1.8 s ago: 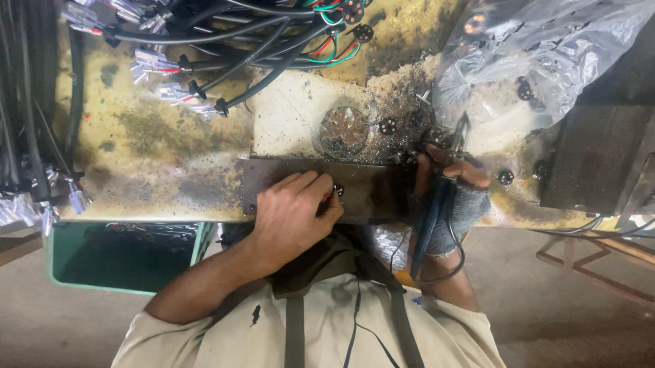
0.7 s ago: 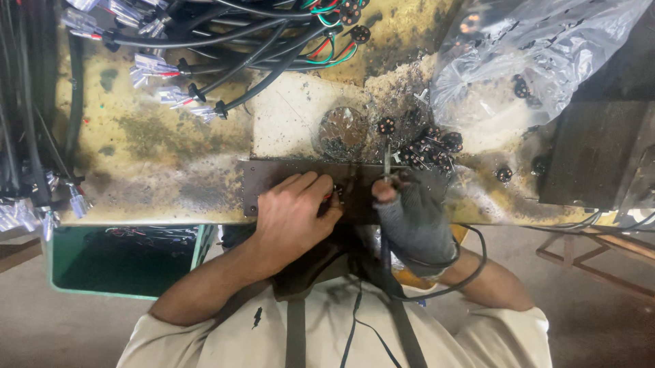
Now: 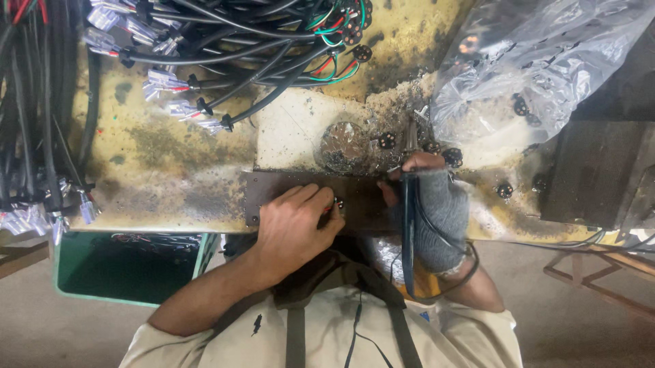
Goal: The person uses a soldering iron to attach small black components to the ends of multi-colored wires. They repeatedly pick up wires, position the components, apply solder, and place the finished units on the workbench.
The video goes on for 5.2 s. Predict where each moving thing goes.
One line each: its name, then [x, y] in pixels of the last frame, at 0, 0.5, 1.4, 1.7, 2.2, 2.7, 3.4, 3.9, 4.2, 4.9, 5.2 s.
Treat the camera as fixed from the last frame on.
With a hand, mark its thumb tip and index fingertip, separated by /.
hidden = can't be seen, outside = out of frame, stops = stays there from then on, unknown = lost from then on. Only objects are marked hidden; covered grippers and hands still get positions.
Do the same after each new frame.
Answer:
blue-handled soldering iron: [409, 199] [384, 226] [377, 223] [377, 222] [377, 227] [378, 224] [389, 233] [379, 231] [378, 234] stops
black cable with colored wires: [324, 217] [327, 218] [313, 210] [322, 205] [323, 203] [319, 210] hidden hidden hidden hidden hidden
small round black connector: [383, 177] hidden hidden hidden hidden [350, 197] [349, 202] [344, 202] stops
left hand: [339, 210]/[323, 210] [338, 210]/[325, 209] [335, 211]/[334, 196] [326, 220]/[333, 203] [335, 214]/[336, 204] [327, 213]/[313, 177] [290, 160]/[270, 95] unknown
right hand: [381, 184]/[407, 166] [348, 208]/[380, 203] [348, 205]/[378, 198] [349, 203]/[377, 199] [350, 206]/[378, 199] [350, 204]/[377, 198] [354, 208]/[390, 203] [344, 208]/[378, 206] stops

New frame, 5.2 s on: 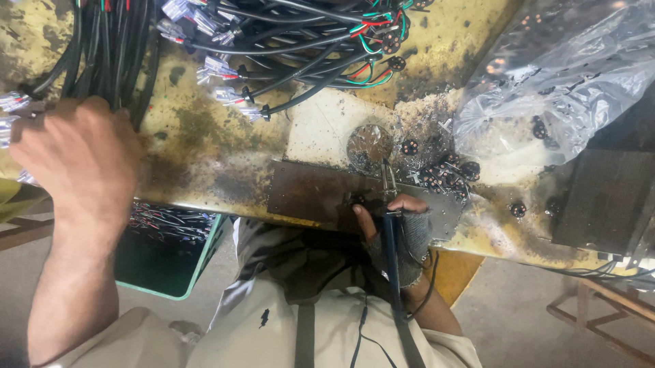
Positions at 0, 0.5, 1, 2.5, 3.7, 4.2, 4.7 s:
blue-handled soldering iron: [391, 233] [424, 232] [416, 238] [406, 236] [415, 235] [385, 240] [423, 266]
black cable with colored wires: hidden [361, 228] [353, 220] [336, 214] [335, 224] [337, 174] [330, 220]
left hand: [107, 124]/[95, 135] [333, 247]/[331, 234] [364, 225]/[351, 225] [355, 211]/[351, 205] [359, 217]/[356, 208] [349, 165]/[335, 164] [354, 213]/[343, 210]
right hand: [359, 206]/[395, 204] [398, 208]/[425, 205] [374, 218]/[416, 205] [366, 210]/[393, 205] [372, 212]/[405, 209] [358, 220]/[385, 209] [397, 242]/[414, 238]

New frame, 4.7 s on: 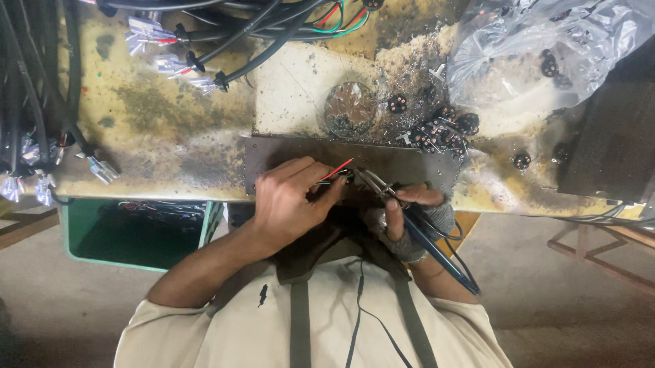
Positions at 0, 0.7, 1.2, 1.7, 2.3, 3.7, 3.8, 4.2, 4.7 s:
blue-handled soldering iron: [418, 225] [392, 240] [409, 233] [389, 240] [393, 226] [412, 204] [412, 204] [416, 200] [381, 206]
black cable with colored wires: [315, 188] [325, 185] [324, 186] [325, 186] [325, 186] [328, 198] [331, 198] [323, 143] [324, 194]
small round black connector: [347, 175] [347, 175] [347, 175] [347, 175] [347, 175] hidden hidden [349, 143] [348, 175]
left hand: [340, 178]/[328, 177] [341, 177]/[327, 177] [341, 177]/[327, 173] [342, 178]/[328, 176] [343, 179]/[327, 178] [347, 190]/[346, 182] [348, 185]/[348, 173] [334, 119]/[323, 126] [338, 179]/[331, 184]
right hand: [390, 202]/[407, 197] [375, 210]/[389, 207] [386, 204]/[400, 205] [370, 217]/[383, 217] [376, 211]/[387, 204] [364, 176]/[374, 176] [365, 176]/[369, 175] [371, 183]/[404, 176] [347, 184]/[371, 182]

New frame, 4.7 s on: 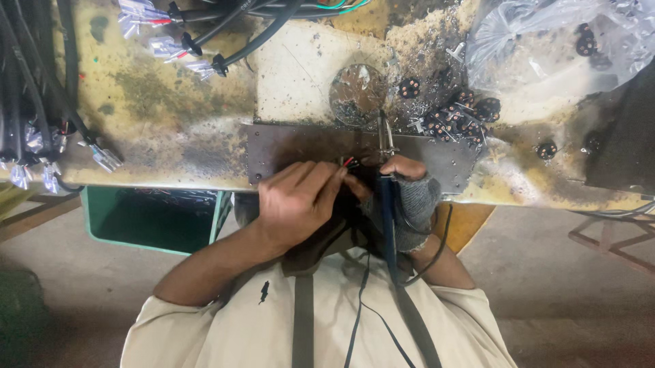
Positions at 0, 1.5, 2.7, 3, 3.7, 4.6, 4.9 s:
blue-handled soldering iron: [389, 196] [392, 237] [412, 233] [414, 233] [470, 191] [376, 205] [448, 164]
right hand: [354, 173]/[379, 172] [373, 204]/[385, 205] [386, 211]/[398, 204] [390, 204]/[402, 199] [434, 160]/[463, 153] [385, 192]/[378, 178] [417, 144]/[439, 124]

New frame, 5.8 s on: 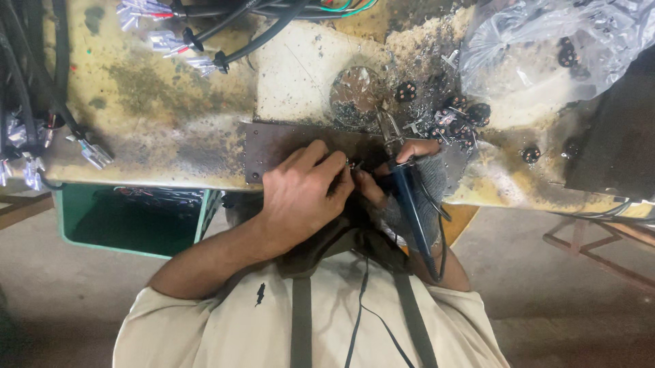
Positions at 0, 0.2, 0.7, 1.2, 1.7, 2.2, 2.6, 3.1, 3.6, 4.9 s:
blue-handled soldering iron: [406, 192] [404, 189] [396, 190] [396, 191] [415, 196] [422, 193] [418, 197] [415, 192] [416, 190] [412, 231]
black cable with colored wires: [334, 184] [334, 184] [215, 32] [140, 0] stops
black cable with colored wires: hidden hidden hidden hidden [335, 199] [319, 187] [321, 193] [315, 190] [328, 168] [326, 180]
left hand: [343, 173]/[334, 173] [340, 178]/[332, 178] [242, 90]/[236, 50] outside [337, 211]/[325, 200] [343, 178]/[344, 169] [353, 192]/[351, 178] [347, 177]/[341, 172] [349, 151]/[340, 150] [348, 170]/[331, 171]
right hand: [363, 169]/[392, 164] [363, 165]/[404, 159] [362, 162]/[398, 159] [363, 167]/[400, 162] [373, 177]/[399, 165] [371, 171]/[413, 155] [361, 188]/[368, 180] [369, 173]/[364, 171] [373, 170]/[378, 167] [389, 197]/[399, 201]

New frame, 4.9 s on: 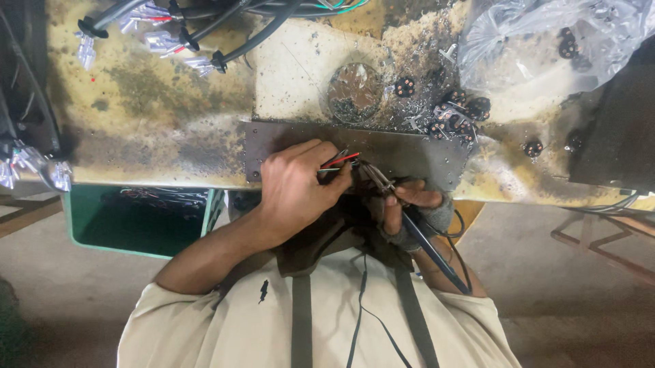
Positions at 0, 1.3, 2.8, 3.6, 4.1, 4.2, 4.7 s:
blue-handled soldering iron: [413, 225] [412, 228] [389, 190] [399, 187] [391, 188] [391, 188] [370, 193]
black cable with colored wires: [325, 174] [324, 172] [323, 173] [325, 179] [319, 131] [321, 134] [317, 178]
small round black connector: [354, 164] [354, 164] hidden hidden [361, 126] [364, 129] [350, 158]
left hand: [348, 163]/[330, 165] [347, 165]/[331, 163] [343, 167]/[332, 156] [344, 167]/[343, 159] [333, 107]/[319, 118] [334, 112]/[320, 120] [334, 162]/[331, 162]
right hand: [390, 191]/[400, 195] [396, 192]/[403, 188] [361, 159]/[354, 148] [353, 163]/[359, 164] [352, 161]/[357, 156] [354, 162]/[358, 159] [340, 173]/[362, 168]

